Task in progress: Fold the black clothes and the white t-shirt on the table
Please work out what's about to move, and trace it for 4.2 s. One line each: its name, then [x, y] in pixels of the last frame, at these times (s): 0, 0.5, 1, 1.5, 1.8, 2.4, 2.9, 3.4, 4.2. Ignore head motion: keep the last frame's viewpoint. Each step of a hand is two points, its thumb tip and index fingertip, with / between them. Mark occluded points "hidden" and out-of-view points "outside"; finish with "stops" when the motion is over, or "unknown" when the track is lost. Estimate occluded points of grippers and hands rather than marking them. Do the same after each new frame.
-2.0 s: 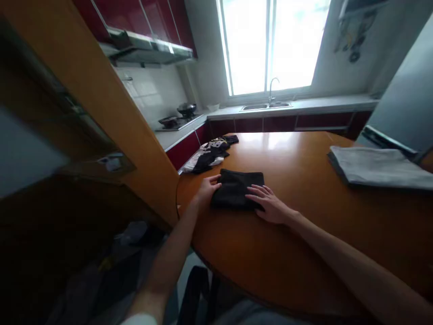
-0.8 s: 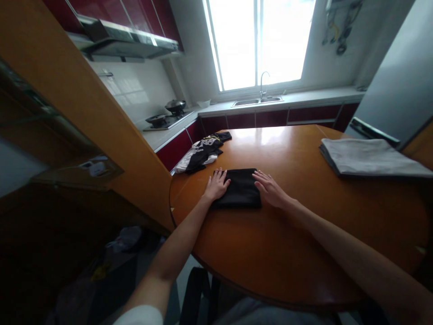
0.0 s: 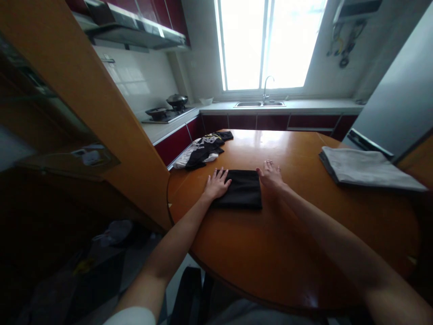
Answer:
folded plain black garment: [239, 189] [239, 189] [235, 187] [234, 187] [234, 187] [252, 175] [353, 161] [404, 143] [362, 162]
left hand: [231, 179]/[229, 170] [231, 179]/[229, 170] [218, 173]/[213, 175] [219, 174]/[216, 173] [219, 170]/[216, 165] [234, 158]/[231, 143] [313, 143]/[304, 137] [369, 133]/[365, 126] [340, 145]/[333, 140]
right hand: [256, 167]/[263, 162] [243, 199]/[245, 185] [261, 182]/[257, 180] [258, 183]/[256, 182] [258, 183]/[257, 180] [273, 168]/[270, 166] [381, 152]/[376, 152] outside [370, 150]/[380, 150]

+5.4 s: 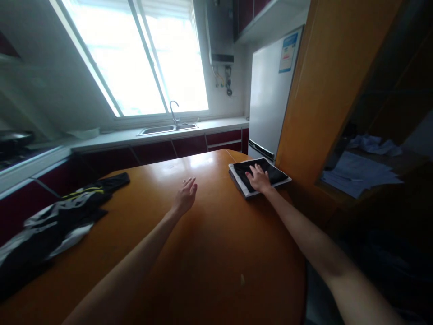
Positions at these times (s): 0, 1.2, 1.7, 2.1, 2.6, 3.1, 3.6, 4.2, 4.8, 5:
black t-shirt with LIFE print: [68, 217] [68, 217] [68, 217] [85, 216] [134, 192] [174, 193] [185, 194] [190, 197] [191, 199] [192, 200]
left hand: [196, 184]/[196, 178] [175, 241]/[175, 228] [79, 252]/[86, 241] [22, 288]/[7, 290] [155, 193]/[158, 191] [159, 218]/[157, 207] [193, 228]/[199, 225] [164, 216]/[167, 218] [154, 217]/[152, 211] [164, 219]/[159, 212]
right hand: [248, 172]/[251, 167] [187, 230]/[189, 218] [188, 230]/[190, 219] [187, 231]/[190, 219] [189, 227]/[190, 215] [191, 222]/[193, 210] [198, 218]/[198, 204] [205, 215]/[204, 215] [208, 214]/[207, 209] [211, 213]/[207, 210]

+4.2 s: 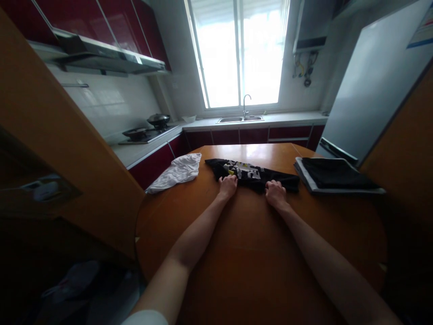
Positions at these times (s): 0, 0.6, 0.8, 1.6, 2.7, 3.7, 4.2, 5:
black t-shirt with LIFE print: [249, 175] [250, 177] [250, 178] [250, 204] [227, 175] [230, 188] [245, 203] [247, 206]
left hand: [237, 179]/[237, 182] [230, 178]/[228, 174] [235, 182]/[232, 176] [240, 245]/[235, 219] [213, 191]/[211, 191] [208, 191]/[211, 187] [229, 216]/[231, 218] [216, 196]/[217, 188]
right hand: [267, 189]/[265, 189] [270, 189]/[269, 185] [272, 189]/[269, 187] [296, 204]/[289, 203] [243, 190]/[240, 190] [248, 195]/[245, 187] [288, 183]/[286, 180] [308, 209]/[307, 208]

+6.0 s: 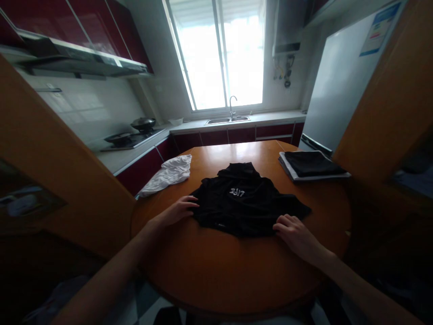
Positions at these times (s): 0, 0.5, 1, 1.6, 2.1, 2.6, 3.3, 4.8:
black t-shirt with LIFE print: [240, 198] [239, 200] [236, 223] [238, 223] [239, 220] [238, 216] [237, 212] [234, 194]
left hand: [194, 213]/[198, 208] [187, 215]/[189, 222] [190, 218]/[192, 218] [219, 170]/[216, 172] [209, 169]/[208, 165] [207, 158]/[205, 156] [220, 161]/[219, 158] [212, 209]/[216, 198]
right hand: [278, 232]/[273, 235] [293, 227]/[283, 233] [254, 211]/[250, 214] [226, 187]/[224, 188] unknown

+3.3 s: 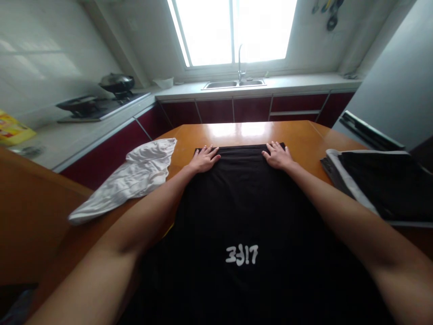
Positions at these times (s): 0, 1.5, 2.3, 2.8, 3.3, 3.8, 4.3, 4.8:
black t-shirt with LIFE print: [242, 244] [244, 257] [241, 243] [243, 241] [242, 269] [246, 310] [251, 323] [246, 273]
left hand: [219, 155]/[218, 148] [193, 291]/[205, 255] [136, 244]/[137, 225] [121, 263]/[123, 242] outside outside [165, 292]/[178, 260] [194, 161]/[191, 161]
right hand: [263, 151]/[266, 144] [285, 317]/[274, 268] [360, 238]/[359, 245] [367, 247]/[372, 246] outside outside [330, 287]/[321, 280] [296, 159]/[296, 160]

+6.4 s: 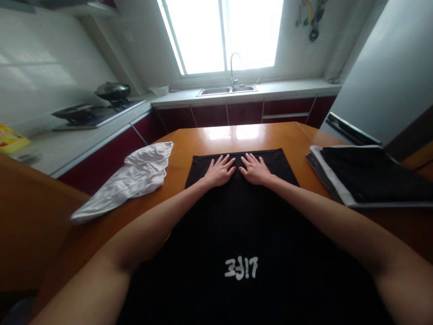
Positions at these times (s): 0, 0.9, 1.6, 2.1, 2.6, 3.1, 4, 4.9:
black t-shirt with LIFE print: [242, 252] [242, 252] [242, 252] [242, 252] [246, 272] [247, 295] outside [249, 282]
left hand: [236, 169]/[236, 160] [215, 177]/[212, 166] [207, 290]/[205, 248] outside outside outside outside [111, 310]/[110, 301]
right hand: [238, 169]/[240, 158] [259, 175]/[260, 164] [263, 289]/[257, 248] outside outside outside outside outside

